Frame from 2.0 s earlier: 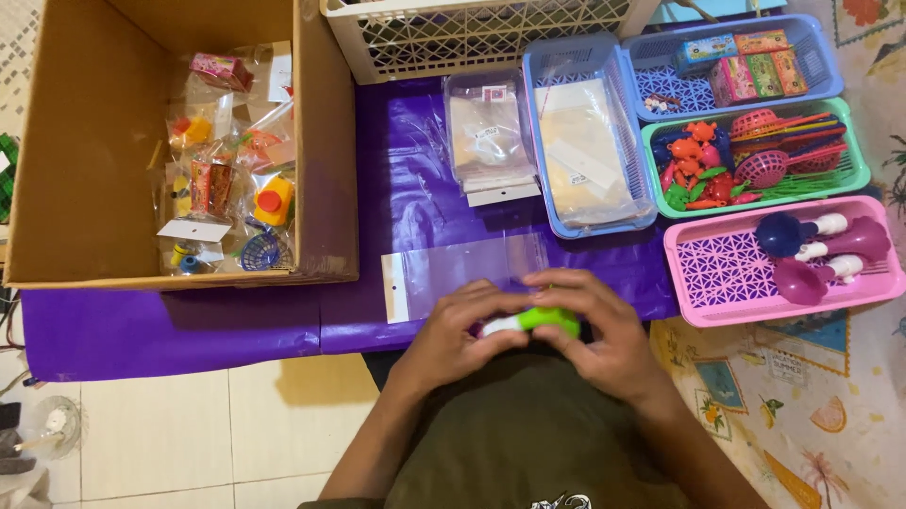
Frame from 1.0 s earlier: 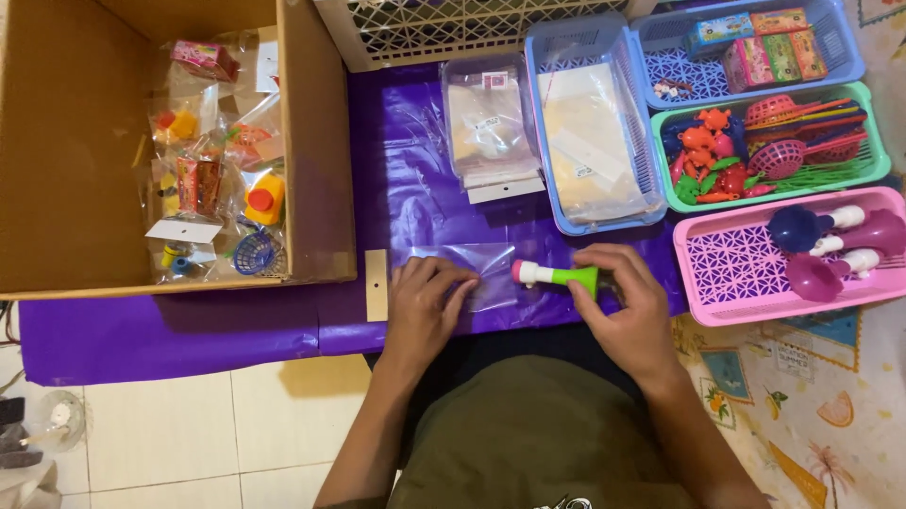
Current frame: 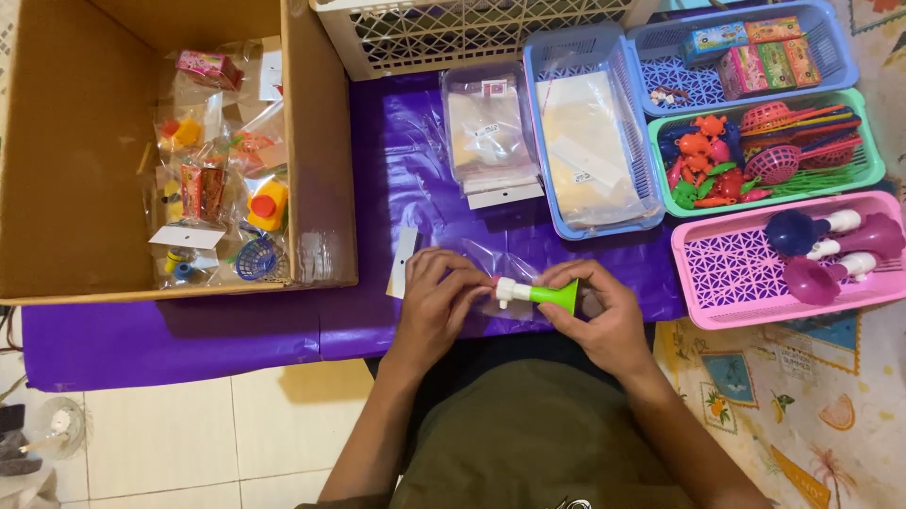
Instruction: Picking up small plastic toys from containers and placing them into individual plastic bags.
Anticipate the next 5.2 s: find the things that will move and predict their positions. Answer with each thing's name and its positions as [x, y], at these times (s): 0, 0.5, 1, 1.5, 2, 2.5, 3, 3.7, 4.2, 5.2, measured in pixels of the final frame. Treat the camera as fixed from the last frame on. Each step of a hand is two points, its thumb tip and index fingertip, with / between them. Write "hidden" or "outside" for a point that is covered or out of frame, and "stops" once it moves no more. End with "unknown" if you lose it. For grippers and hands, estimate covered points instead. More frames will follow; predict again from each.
green toy trumpet with white and pink mouthpiece: [535, 294] [547, 277] [517, 300] [508, 299] [528, 293] [533, 278] [546, 269] [504, 303] [504, 305] [505, 295]
clear plastic bag with white header: [470, 280] [487, 241] [457, 258] [479, 258] [511, 252] [523, 246] [532, 237] [472, 275] [478, 260] [476, 260]
left hand: [488, 285]/[489, 282] [533, 343]/[504, 359] [470, 265]/[472, 222] [483, 272]/[471, 234] [505, 280]/[501, 233] [526, 292]/[516, 248] [510, 293]/[511, 246] [504, 285]/[506, 231] [475, 274]/[496, 228] [480, 265]/[512, 225]
right hand: [538, 306]/[555, 288] [556, 282]/[570, 272] [513, 358]/[536, 291] [518, 347]/[548, 282] [552, 298]/[572, 303] [561, 293]/[574, 303] [562, 293]/[579, 302] [539, 306]/[548, 314] [539, 317]/[544, 326] [531, 302]/[545, 311]

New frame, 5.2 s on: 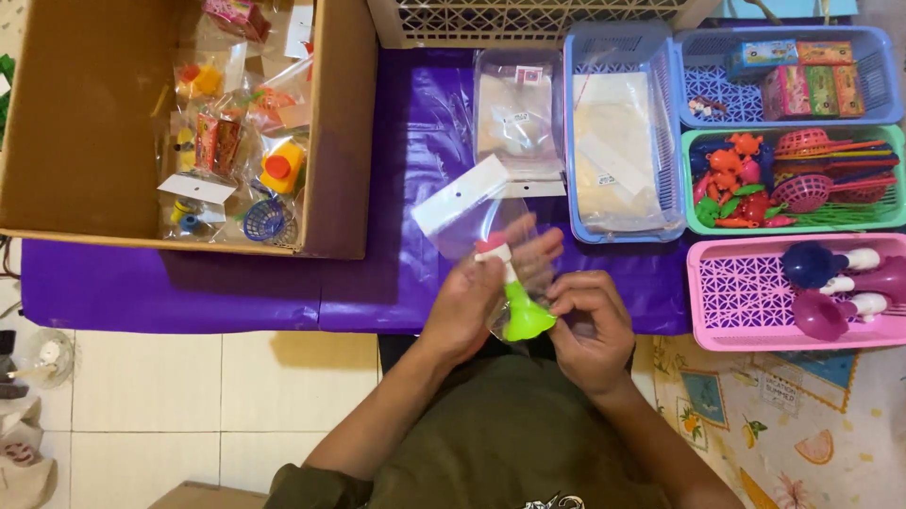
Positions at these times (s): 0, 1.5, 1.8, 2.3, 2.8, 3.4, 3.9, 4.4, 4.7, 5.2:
green toy trumpet with white and pink mouthpiece: [514, 290] [496, 288] [500, 294] [486, 282] [490, 274] [479, 245] [518, 258] [497, 246] [490, 244] [577, 302]
clear plastic bag with white header: [490, 250] [476, 272] [485, 272] [472, 265] [476, 260] [467, 240] [500, 240] [483, 229] [476, 228] [556, 299]
left hand: [495, 257]/[531, 220] [492, 284]/[527, 275] [498, 287]/[525, 277] [483, 256]/[515, 246] [479, 248]/[513, 239] [469, 225]/[507, 213] [562, 282]/[548, 226] [522, 260]/[519, 229] [504, 252]/[505, 221] [473, 320]/[468, 349]
right hand: [539, 300]/[552, 311] [550, 295]/[545, 286] [540, 304]/[542, 292] [529, 312]/[535, 306] [537, 313]/[546, 324] [504, 310]/[496, 272] [509, 317]/[519, 247] [520, 305]/[512, 281] [506, 309]/[509, 293] [578, 305]/[582, 300]

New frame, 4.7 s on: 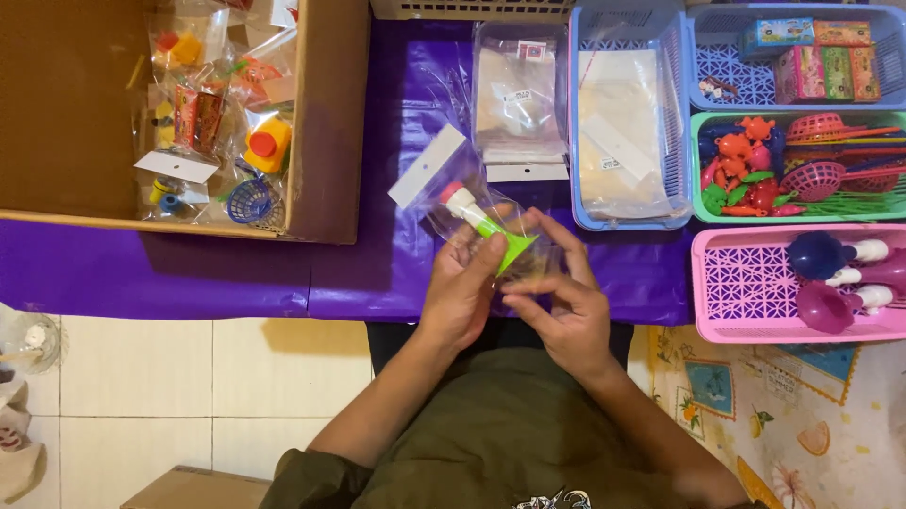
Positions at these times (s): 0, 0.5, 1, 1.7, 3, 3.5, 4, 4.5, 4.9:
green toy trumpet with white and pink mouthpiece: [488, 229] [580, 292] [534, 293] [512, 279] [523, 278] [525, 269] [525, 283] stops
clear plastic bag with white header: [474, 212] [558, 288] [515, 304] [511, 282] [515, 285] [522, 276] [521, 287] stops
left hand: [503, 237]/[505, 205] [470, 309]/[464, 339] [517, 307]/[525, 262] [518, 304]/[520, 263] [499, 277]/[499, 267] [495, 266]/[495, 255] [506, 275]/[501, 257] stops
right hand: [505, 297]/[508, 280] [582, 294]/[586, 289] [561, 334]/[564, 318] [531, 301]/[527, 291] [539, 293]/[542, 267] [564, 260]/[581, 235] [558, 262]/[560, 269] [565, 261]/[568, 270] [566, 261]/[569, 272]

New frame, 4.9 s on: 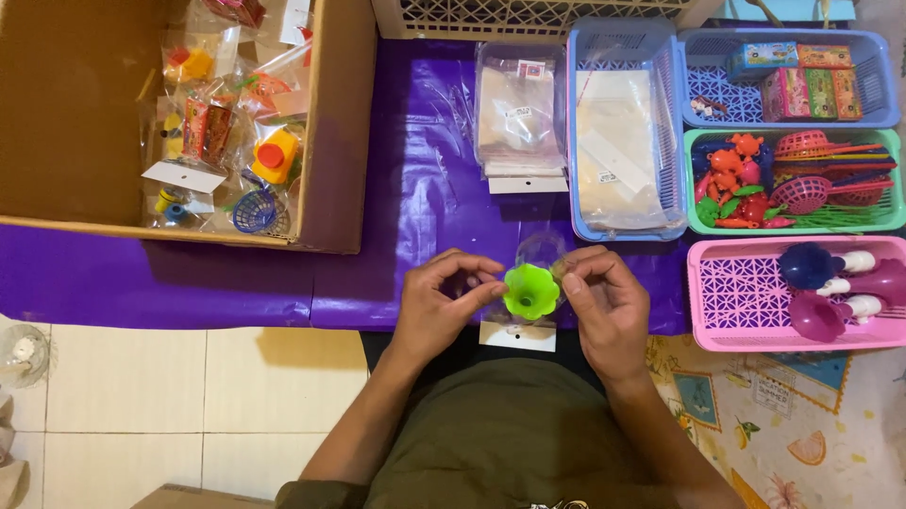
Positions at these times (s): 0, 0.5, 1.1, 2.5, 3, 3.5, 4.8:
green toy trumpet with white and pink mouthpiece: [528, 294] [523, 293] [525, 289] [533, 307] [546, 291] [571, 262] [497, 263]
clear plastic bag with white header: [525, 298] [525, 300] [522, 295] [531, 307] [537, 291] [550, 262] [484, 249]
left hand: [508, 288]/[501, 269] [500, 278]/[500, 275] [493, 271]/[496, 271] [522, 303]/[515, 238] [505, 316]/[498, 256] [537, 335]/[512, 238] [499, 260]/[513, 235]
right hand: [568, 272]/[570, 283] [564, 277]/[568, 288] [574, 274]/[576, 283] [550, 306]/[564, 298] [580, 317]/[586, 283] [598, 268]/[602, 272] [535, 331]/[523, 300]

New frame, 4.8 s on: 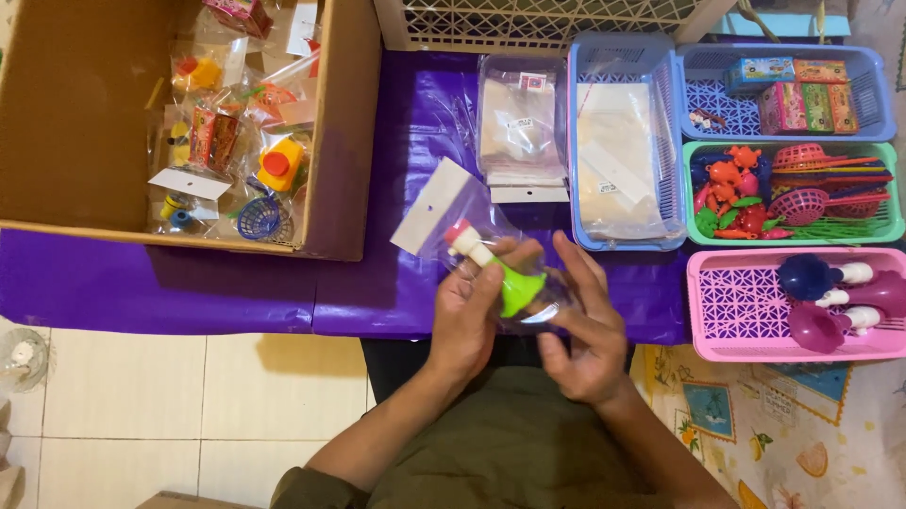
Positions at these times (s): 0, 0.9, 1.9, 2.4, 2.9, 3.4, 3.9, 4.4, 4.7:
green toy trumpet with white and pink mouthpiece: [498, 269] [485, 262] [515, 275] [533, 293] [480, 304] [488, 285] [510, 290] stops
clear plastic bag with white header: [486, 254] [470, 247] [501, 258] [528, 290] [485, 300] [489, 280] [514, 289] stops
left hand: [500, 266]/[514, 241] [481, 259]/[496, 230] [485, 267]/[486, 242] [525, 392]/[536, 360] [461, 343]/[485, 250] [489, 317]/[473, 227] [491, 289]/[478, 255] [485, 265]/[482, 259] [484, 266]/[485, 269]
right hand: [536, 336]/[524, 305] [521, 305]/[553, 280] [549, 280]/[547, 281] [571, 291]/[574, 272] [521, 270]/[518, 195] [533, 268]/[540, 269] [550, 262]/[555, 271] [570, 263]/[572, 274] [577, 261]/[575, 271]

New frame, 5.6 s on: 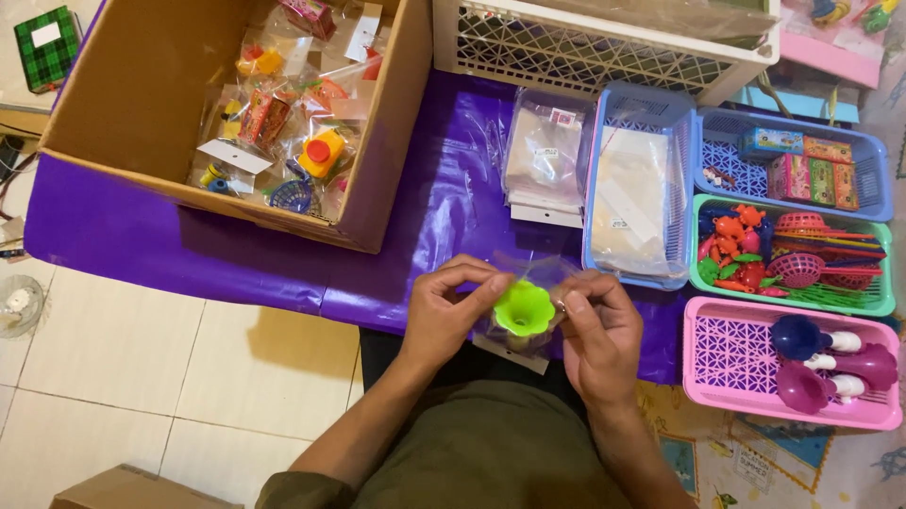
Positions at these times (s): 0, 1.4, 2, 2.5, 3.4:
green toy trumpet with white and pink mouthpiece: [522, 311] [515, 323] stops
left hand: [508, 282]/[508, 281] [508, 333]/[512, 287] [500, 296]/[500, 289] [489, 290]/[494, 283] [488, 289]/[489, 284]
right hand: [575, 296]/[577, 305] [550, 298]/[546, 305] [543, 301]/[548, 301] [549, 302]/[548, 307] [566, 301]/[562, 295]

